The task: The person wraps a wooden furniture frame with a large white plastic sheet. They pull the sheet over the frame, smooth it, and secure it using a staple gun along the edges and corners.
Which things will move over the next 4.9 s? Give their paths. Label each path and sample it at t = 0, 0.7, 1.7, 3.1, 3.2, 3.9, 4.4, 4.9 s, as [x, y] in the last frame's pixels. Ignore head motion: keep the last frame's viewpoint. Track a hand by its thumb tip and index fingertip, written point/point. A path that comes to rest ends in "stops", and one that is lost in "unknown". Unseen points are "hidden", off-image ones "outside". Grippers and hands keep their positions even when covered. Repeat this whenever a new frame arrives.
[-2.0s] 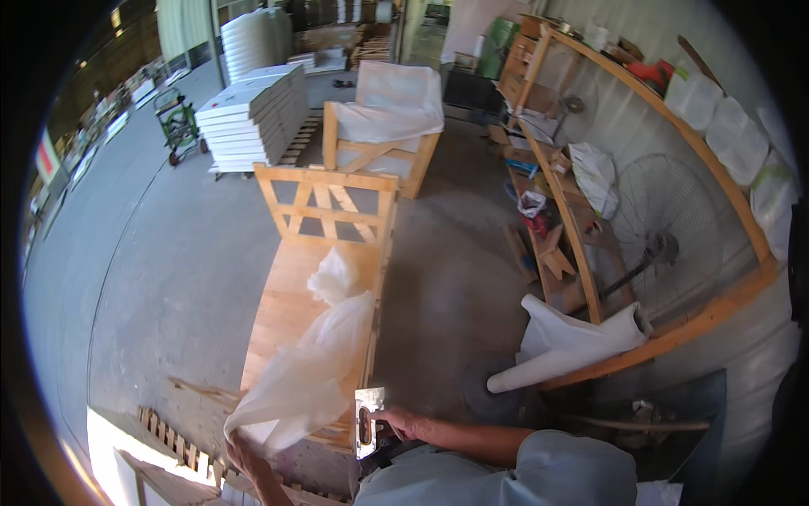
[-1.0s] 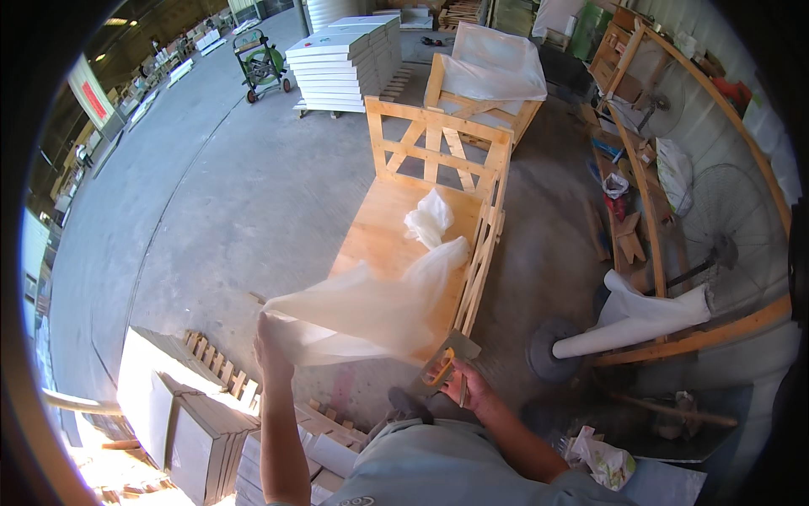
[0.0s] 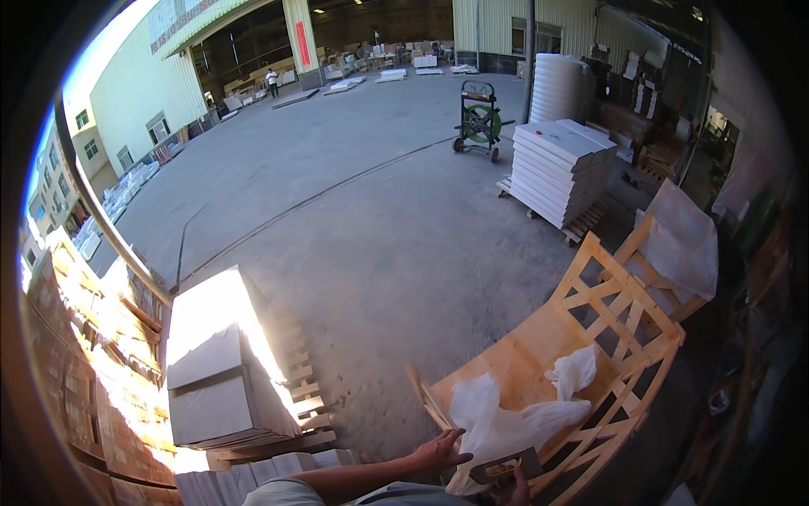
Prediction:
large white plastic sheet: [506, 424] [523, 423] [520, 425] [534, 385] [528, 388] [530, 423] [520, 407] [501, 418]
metal staple gun: [506, 468] [521, 479] [542, 487] [565, 485] [555, 496] outside outside outside
left hand: [470, 455]/[465, 436] [494, 419]/[490, 421] [467, 435]/[462, 432] [429, 409]/[426, 404] [421, 422]/[418, 416] [396, 405]/[400, 404] [489, 430]/[491, 418] [462, 460]/[460, 461]
right hand: [517, 467]/[506, 468] [531, 478]/[521, 474] [553, 498]/[547, 492] [571, 478]/[568, 481] [560, 492]/[557, 494] outside outside outside

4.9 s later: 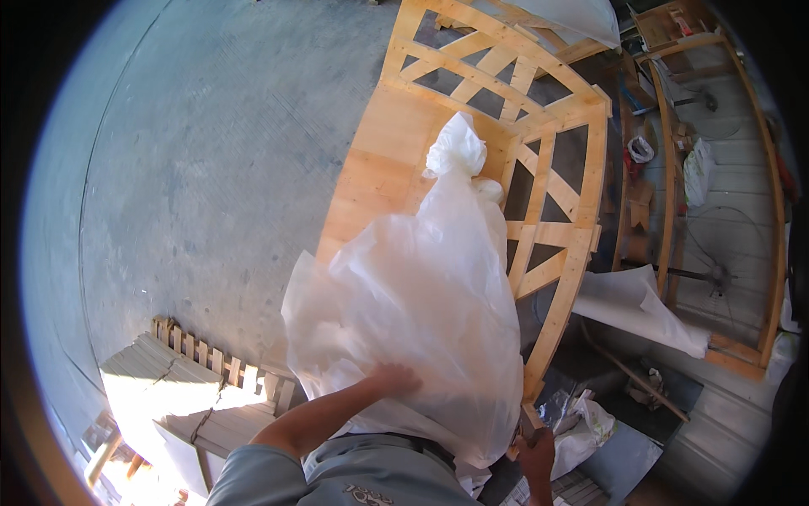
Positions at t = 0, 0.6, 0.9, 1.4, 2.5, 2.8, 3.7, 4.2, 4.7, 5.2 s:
large white plastic sheet: [417, 310] [425, 313] [434, 330] [427, 326] [429, 335] [436, 324] [430, 313] [435, 324] [435, 325] [453, 337]
metal staple gun: [527, 428] [406, 323] [419, 331] [391, 330] [406, 320] [407, 320] [345, 295] [330, 299] [446, 300] [463, 312]
left hand: [414, 388]/[412, 382] [420, 393]/[411, 381] [424, 386]/[416, 376] [368, 300]/[359, 295] [347, 307]/[336, 302] [337, 306]/[327, 300] [325, 295]/[316, 283] [302, 288]/[293, 287] [356, 296]/[349, 294] [440, 340]/[433, 334]
right hand: [517, 438]/[529, 429] [412, 337]/[414, 334] [427, 338]/[429, 338] [401, 333]/[402, 333] [412, 325]/[415, 324] [414, 324]/[417, 324] [340, 289]/[345, 296] [325, 288]/[329, 296] [440, 293]/[442, 302] [458, 305]/[466, 306]

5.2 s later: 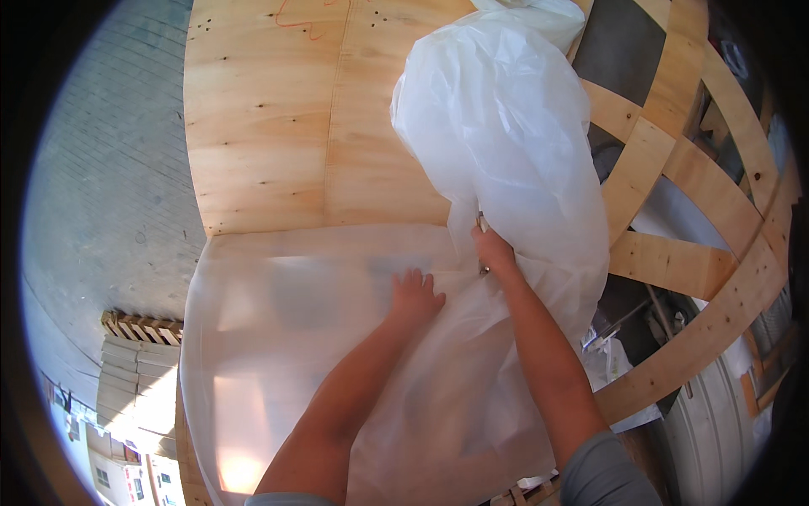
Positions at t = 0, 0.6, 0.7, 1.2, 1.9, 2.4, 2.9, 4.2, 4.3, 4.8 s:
large white plastic sheet: [461, 285] [467, 285] [468, 285] [485, 301] [483, 305] [475, 296] [465, 289] [448, 361] [448, 394] [446, 443]
metal staple gun: [482, 240] [482, 259] [484, 256] [462, 263] [473, 265] [474, 262] [440, 242] [457, 392] [463, 446] [443, 496]
left hand: [441, 295]/[426, 275] [457, 313]/[452, 293] [460, 314]/[454, 294] [467, 321]/[462, 300] [458, 319]/[463, 303] [465, 328]/[469, 309] [473, 335]/[472, 313] [209, 420]/[186, 397] [196, 472]/[174, 456] outside/[251, 495]
right hand: [472, 229]/[485, 223] [465, 229]/[474, 231] [472, 230]/[479, 233] [452, 255]/[461, 260] [463, 248]/[465, 250] [470, 230]/[475, 231] [422, 234]/[435, 240] [463, 418]/[469, 387] [464, 470]/[472, 435] [446, 504]/[451, 495]

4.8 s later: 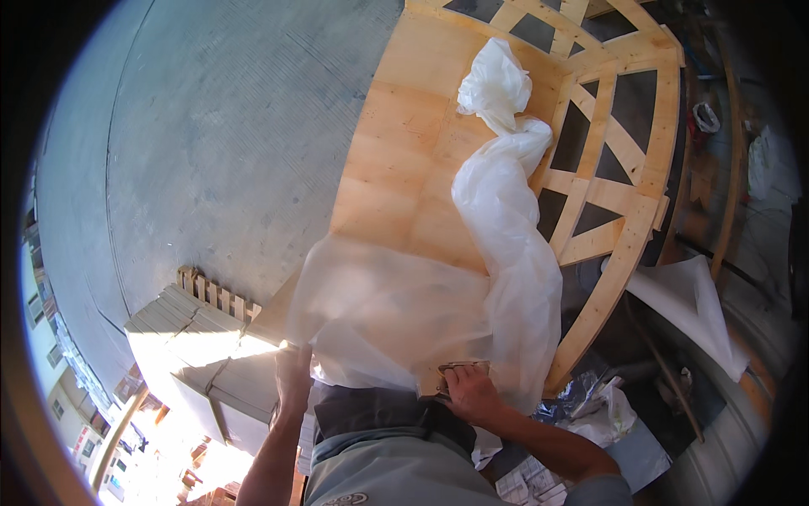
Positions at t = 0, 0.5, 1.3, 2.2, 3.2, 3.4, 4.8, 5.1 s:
large white plastic sheet: [455, 304] [452, 316] [451, 316] [468, 320] [432, 321] [416, 322] [417, 269] [425, 269]
metal staple gun: [445, 381] [436, 379] [451, 409] [468, 431] [370, 292] [349, 296] [339, 269] [338, 273]
left hand: [306, 348]/[300, 349] [301, 346]/[311, 346] [259, 341]/[268, 353] [250, 335]/[259, 339] [263, 353]/[265, 357] [262, 360]/[266, 356] [257, 360]/[267, 377] [256, 358]/[265, 370]
right hand: [445, 398]/[451, 378] [444, 398]/[449, 380] [461, 427]/[463, 410] [481, 446]/[482, 437] [379, 309]/[388, 304] [346, 306]/[363, 305] [323, 261]/[342, 270] [322, 260]/[338, 272]

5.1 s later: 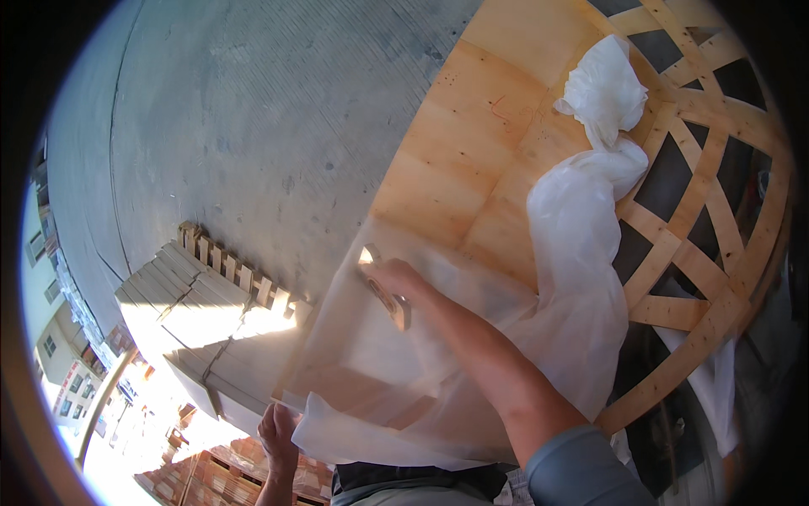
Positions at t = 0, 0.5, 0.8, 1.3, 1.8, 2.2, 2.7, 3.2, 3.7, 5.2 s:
large white plastic sheet: [518, 329] [553, 371] [558, 367] [562, 352] [570, 364] [565, 343] [551, 342] [547, 344] [547, 344] [522, 320]
metal staple gun: [384, 286] [590, 315] [643, 377] [622, 389] [554, 346] [579, 340] [569, 365] [556, 369] [564, 371] [524, 347]
left hand: [278, 406]/[289, 416] [458, 440]/[457, 422] [545, 473]/[558, 444] [557, 454]/[558, 450] [584, 501]/[578, 499] [581, 503]/[572, 504] [579, 505]/[570, 505] [579, 504]/outside [576, 504]/outside [571, 505]/[561, 504]
right hand: [367, 267]/[383, 283] [598, 305]/[585, 305] [647, 374]/[638, 372] [621, 394]/[611, 390] [555, 360]/[555, 362] [575, 337]/[576, 344] [564, 355]/[566, 357] [552, 357]/[550, 364] [559, 361]/[559, 366] [516, 346]/[523, 357]

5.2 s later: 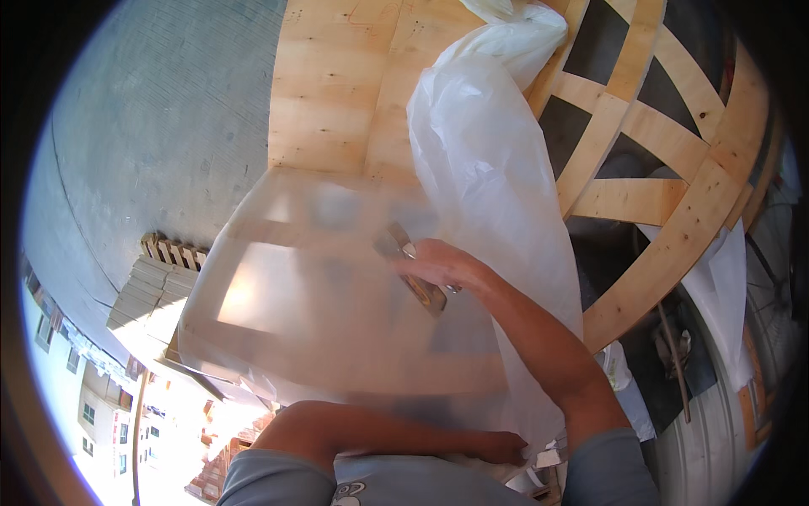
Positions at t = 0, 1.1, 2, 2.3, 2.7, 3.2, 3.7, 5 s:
large white plastic sheet: [423, 234] [455, 275] [455, 278] [456, 279] [476, 292] [479, 292] [489, 293] [511, 254]
metal staple gun: [412, 267] [551, 345] [543, 397] [546, 377] [545, 373] [506, 425] [511, 443] [623, 363]
left hand: [524, 461]/[518, 456] [521, 463]/[515, 454] [515, 466]/[513, 452] [513, 462]/[514, 448] [476, 379]/[470, 371] [453, 366]/[434, 353] [452, 342]/[429, 324] [473, 320]/[461, 314]
right hand: [395, 268]/[418, 279] [542, 354]/[560, 363] [529, 385]/[546, 393] [544, 364]/[542, 374] [540, 385]/[539, 375] [491, 444]/[504, 422] [504, 449]/[500, 440] [624, 369]/[621, 359]

